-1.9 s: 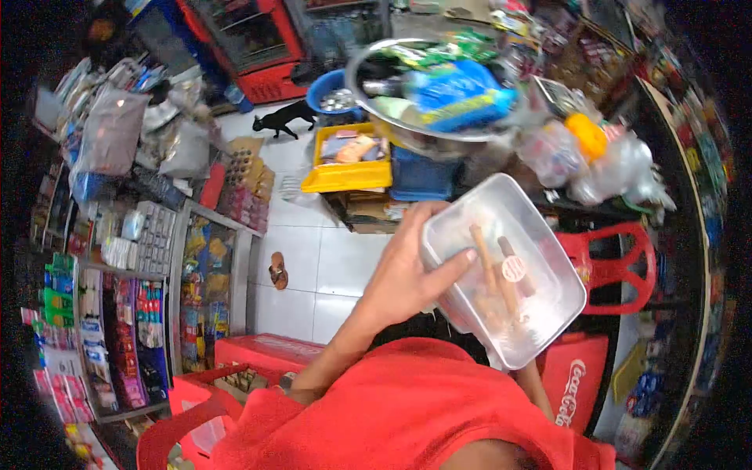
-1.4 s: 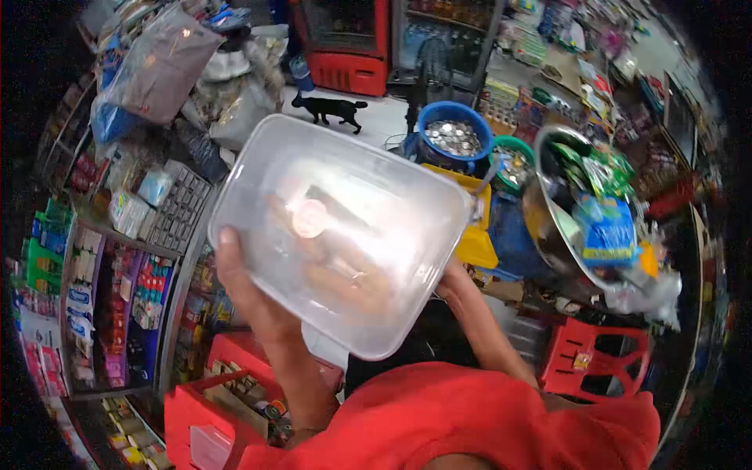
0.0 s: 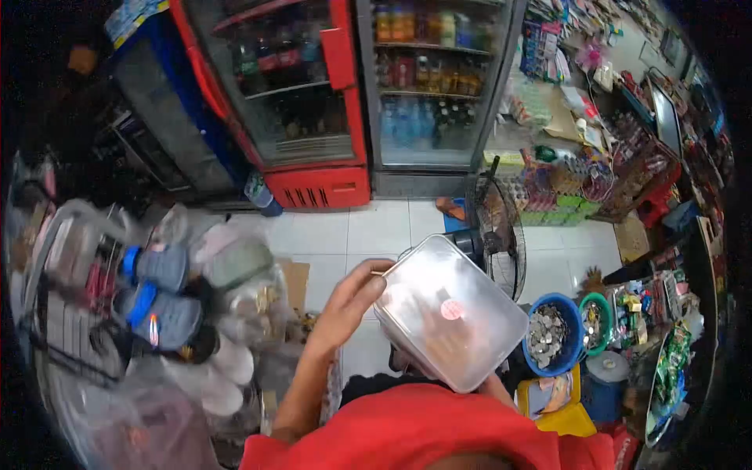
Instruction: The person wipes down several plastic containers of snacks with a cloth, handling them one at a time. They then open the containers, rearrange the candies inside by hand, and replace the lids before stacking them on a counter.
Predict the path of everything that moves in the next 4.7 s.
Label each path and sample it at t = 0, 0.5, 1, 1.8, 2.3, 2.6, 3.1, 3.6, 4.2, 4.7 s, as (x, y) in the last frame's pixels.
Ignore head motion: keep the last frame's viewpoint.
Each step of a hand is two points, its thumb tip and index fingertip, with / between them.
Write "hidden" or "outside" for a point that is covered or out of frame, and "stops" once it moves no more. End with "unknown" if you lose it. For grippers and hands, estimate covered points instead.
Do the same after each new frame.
clear container of wafer sticks with pink sticker: (451, 313) (460, 150) (429, 91) (489, 83) (568, 127) (607, 160) (663, 173) (693, 181) (721, 212) (729, 237)
clear container of red-wrapped chocolate bars: hidden hidden hidden hidden hidden hidden hidden hidden (703, 210) (711, 237)
clear container of pink and white gummies: hidden hidden hidden hidden hidden hidden hidden hidden (701, 195) (709, 220)
clear containers of yellow and multicolored gummies: hidden hidden hidden hidden hidden hidden hidden hidden (710, 208) (719, 233)
clear container of pastel and orange candies: hidden hidden hidden hidden hidden hidden hidden hidden (704, 190) (712, 215)
left hand: (386, 282)/(392, 266) (401, 100)/(414, 113) (400, 91)/(404, 103) (484, 93)/(488, 100) (561, 132)/(564, 141) (603, 169)/(604, 177) (648, 164)/(646, 169) (681, 174)/(680, 181) (711, 201)/(711, 211) (721, 237)/(717, 244)
right hand: (455, 333)/(442, 339) (466, 245)/(454, 251) (430, 141)/(422, 141) (493, 121)/(491, 120) (554, 153)/(556, 155) (591, 174)/(593, 178) (652, 182)/(651, 186) (685, 192)/(684, 194) (702, 202)/(703, 207) (708, 217)/(707, 223)

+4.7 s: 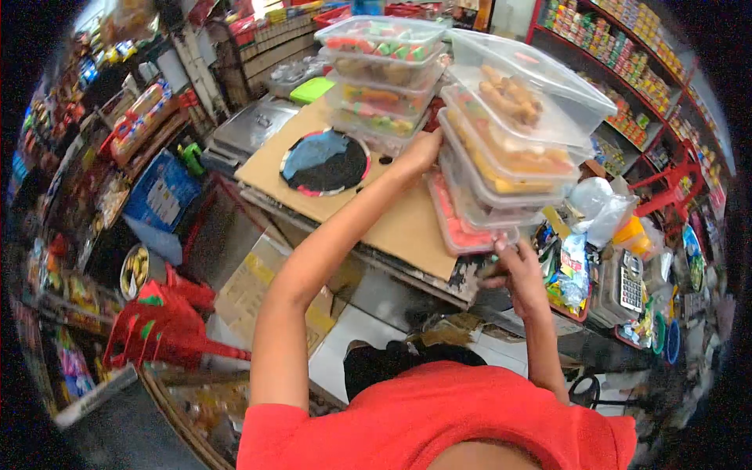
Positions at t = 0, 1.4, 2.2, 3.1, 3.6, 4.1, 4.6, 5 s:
clear container of wafer sticks with pink sticker: (523, 92) (493, 81) (505, 91) (283, 154) (265, 198) (295, 231) (333, 233) (307, 210)
clear container of red-wrapped chocolate bars: (499, 197) (479, 196) stops
clear container of pink and white gummies: (468, 223) (381, 180) stops
clear containers of yellow and multicolored gummies: (511, 155) (508, 136) stops
clear container of pastel and orange candies: (493, 216) hidden (477, 212) stops
round blue, black and white cloth: (324, 162) (469, 248) (524, 60) (405, 114) (362, 161) (374, 216) (390, 179) (340, 255)
left hand: (447, 124)/(455, 142) (395, 279)/(411, 241) (512, 138)/(464, 18) (233, 210)/(236, 129) (204, 210)/(220, 182) (248, 229)/(249, 176) (275, 225)/(280, 199) (253, 211)/(267, 196)
right hand: (499, 243)/(494, 236) (517, 311)/(497, 242) (538, 39)/(511, 40) (329, 172)/(330, 108) (322, 159)/(314, 158) (336, 220)/(329, 207) (350, 188)/(340, 185) (336, 222)/(305, 216)

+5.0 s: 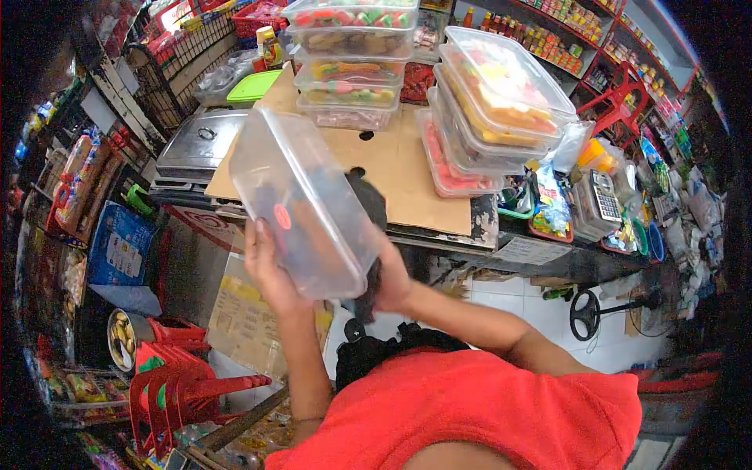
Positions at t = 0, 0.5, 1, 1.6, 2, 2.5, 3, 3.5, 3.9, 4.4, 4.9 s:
clear container of wafer sticks with pink sticker: (305, 206) (330, 181) (341, 155) (341, 155) (341, 155) (341, 155) (330, 155) (318, 149) stops
stack of clear containers of colorful candies: (353, 65) (353, 65) (353, 65) (345, 48) (328, 51) (331, 53) stops
round blue, black and white cloth: (367, 241) (476, 200) (400, 191) (387, 194) (387, 194) (387, 194) (382, 189) (376, 184) (378, 185) (467, 242) (571, 258)
left hand: (263, 222)/(268, 201) (300, 190)/(276, 173) (316, 191)/(259, 166) (294, 60)/(314, 64) (281, 65)/(304, 68) (272, 65)/(292, 64) (282, 139)/(281, 143) (267, 142)/(276, 146) (266, 145)/(274, 143) (261, 146)/(267, 141) (368, 127)/(371, 113)
right hand: (373, 205)/(322, 211) (474, 168)/(455, 151) (365, 226)/(391, 159) (377, 102)/(379, 94) (354, 103)/(354, 94) (358, 113)/(376, 87) (370, 203)/(365, 146) (357, 191)/(356, 142) (358, 187)/(364, 138) (516, 215)/(499, 205) (608, 240)/(598, 221)

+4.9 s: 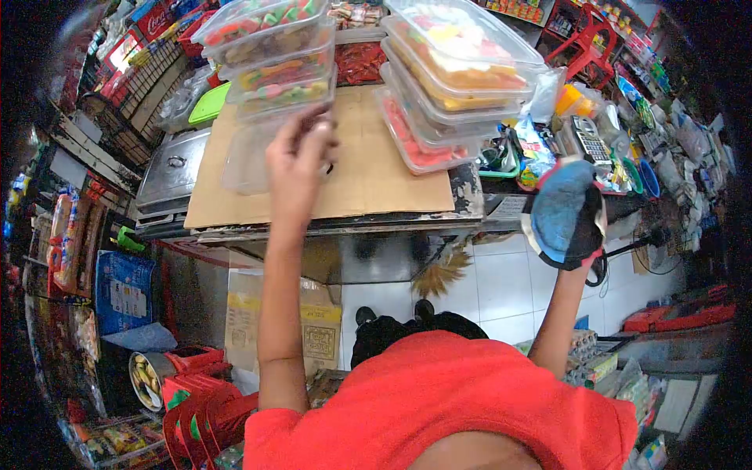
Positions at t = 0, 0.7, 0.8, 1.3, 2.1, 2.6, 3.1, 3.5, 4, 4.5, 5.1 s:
clear container of red-wrapped chocolate bars: (447, 110) (468, 101) (476, 93) (514, 99) (484, 94) (440, 111) (380, 79) (301, 154) (360, 254) (362, 236) (361, 265)
clear containers of yellow and multicolored gummies: (461, 53) (478, 49) (489, 43) (522, 48) (510, 38) (459, 43) (473, 51) (449, 73) stops
round blue, black and white cloth: (565, 214) (519, 136) (524, 131) (544, 127) (535, 126) (537, 136) (548, 139) (525, 137) (545, 122) (356, 256) (333, 204)
left hand: (316, 124)/(319, 108) (445, 39)/(407, 33) (459, 29)/(413, 24) (498, 40)/(487, 37) (481, 61)/(442, 29) (406, 79)/(372, 44) (373, 82)/(330, 56) (251, 200)/(247, 160) (337, 286)/(337, 250) (323, 275)/(332, 248) (310, 257)/(314, 232)
right hand: (601, 191)/(588, 172) (546, 72)/(507, 66) (560, 70)/(520, 58) (578, 66)/(553, 56) (560, 60)/(532, 51) (516, 55)/(495, 57) (544, 79)/(511, 71) (513, 63)/(491, 61) (566, 75)/(549, 70) (363, 312)/(324, 242) (358, 260)/(320, 202)

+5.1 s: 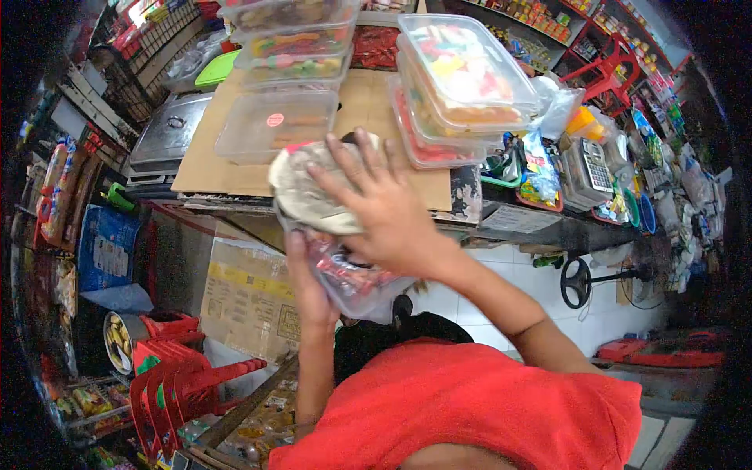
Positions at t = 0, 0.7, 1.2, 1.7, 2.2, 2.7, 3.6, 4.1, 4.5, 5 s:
clear container of red-wrapped chocolate bars: (347, 253) (339, 273) (257, 256) (280, 218) (306, 252) (325, 224) (263, 138) (262, 107) (265, 110) (269, 110)
round blue, black and white cloth: (327, 186) (305, 196) (362, 171) (376, 227) (370, 219) (342, 329) (430, 268) (514, 257) (547, 181) (544, 154)
left hand: (295, 238)/(303, 213) (284, 249)/(279, 216) (200, 280)/(219, 245) (216, 293)/(206, 260) (250, 265)/(243, 245) (243, 250)/(237, 229) (204, 109)/(204, 95) (247, 69)/(251, 63) (269, 136)/(290, 95) (286, 143)/(310, 118)
right hand: (344, 248)/(313, 182) (301, 235)/(287, 168) (375, 136)/(346, 140) (350, 214)/(356, 184) (349, 229)/(332, 183) (365, 232)/(322, 237) (456, 206)/(420, 223) (541, 202)/(509, 215) (563, 125)/(535, 133) (533, 81)/(514, 93)

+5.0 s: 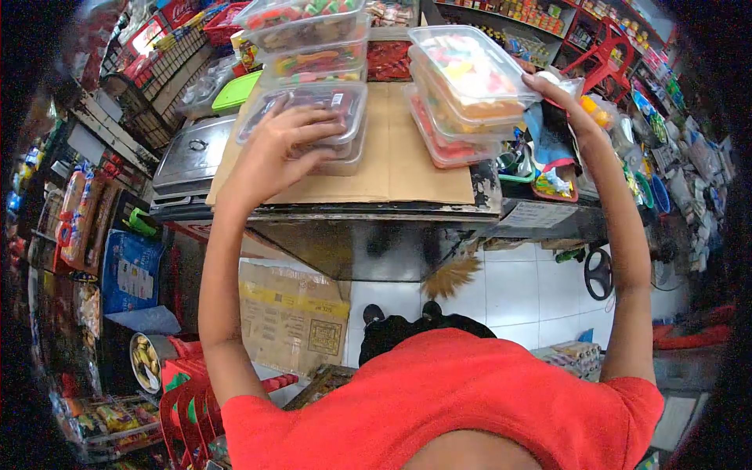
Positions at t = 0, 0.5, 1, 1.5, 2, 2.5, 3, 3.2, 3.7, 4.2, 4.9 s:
clear container of pink and white gummies: (452, 143) (457, 146) (426, 138) (403, 191) (409, 229) (416, 235) (417, 258) (408, 241) (344, 246) (335, 244) (377, 289)
clear containers of yellow and multicolored gummies: (472, 74) (476, 75) (500, 83) (481, 101) (459, 97) stops
clear container of pastel and orange candies: (462, 126) (462, 126) (485, 124) (449, 148) stops
round blue, black and white cloth: (550, 139) (558, 141) (570, 152) (539, 169) (519, 154) (435, 248) (370, 188) (346, 241) (401, 264) (378, 269) (368, 216)
left hand: (324, 148)/(345, 124) (429, 124)/(423, 128) (421, 107)/(404, 111) (360, 195)/(356, 195) (371, 251)/(364, 232) (354, 236)/(376, 213) (410, 255)/(367, 219) (398, 257)/(356, 225) (325, 255)/(299, 237) (303, 256)/(288, 232) (356, 264)/(334, 222)
right hand: (531, 75)/(517, 88) (531, 83)/(523, 99) (555, 103)/(534, 111) (534, 110)/(517, 122) (517, 164)/(517, 133) (452, 273)/(405, 263) (391, 221)/(351, 191) (377, 257)/(331, 231) (423, 289)/(385, 277) (390, 299)/(352, 292) (375, 222)/(336, 196)

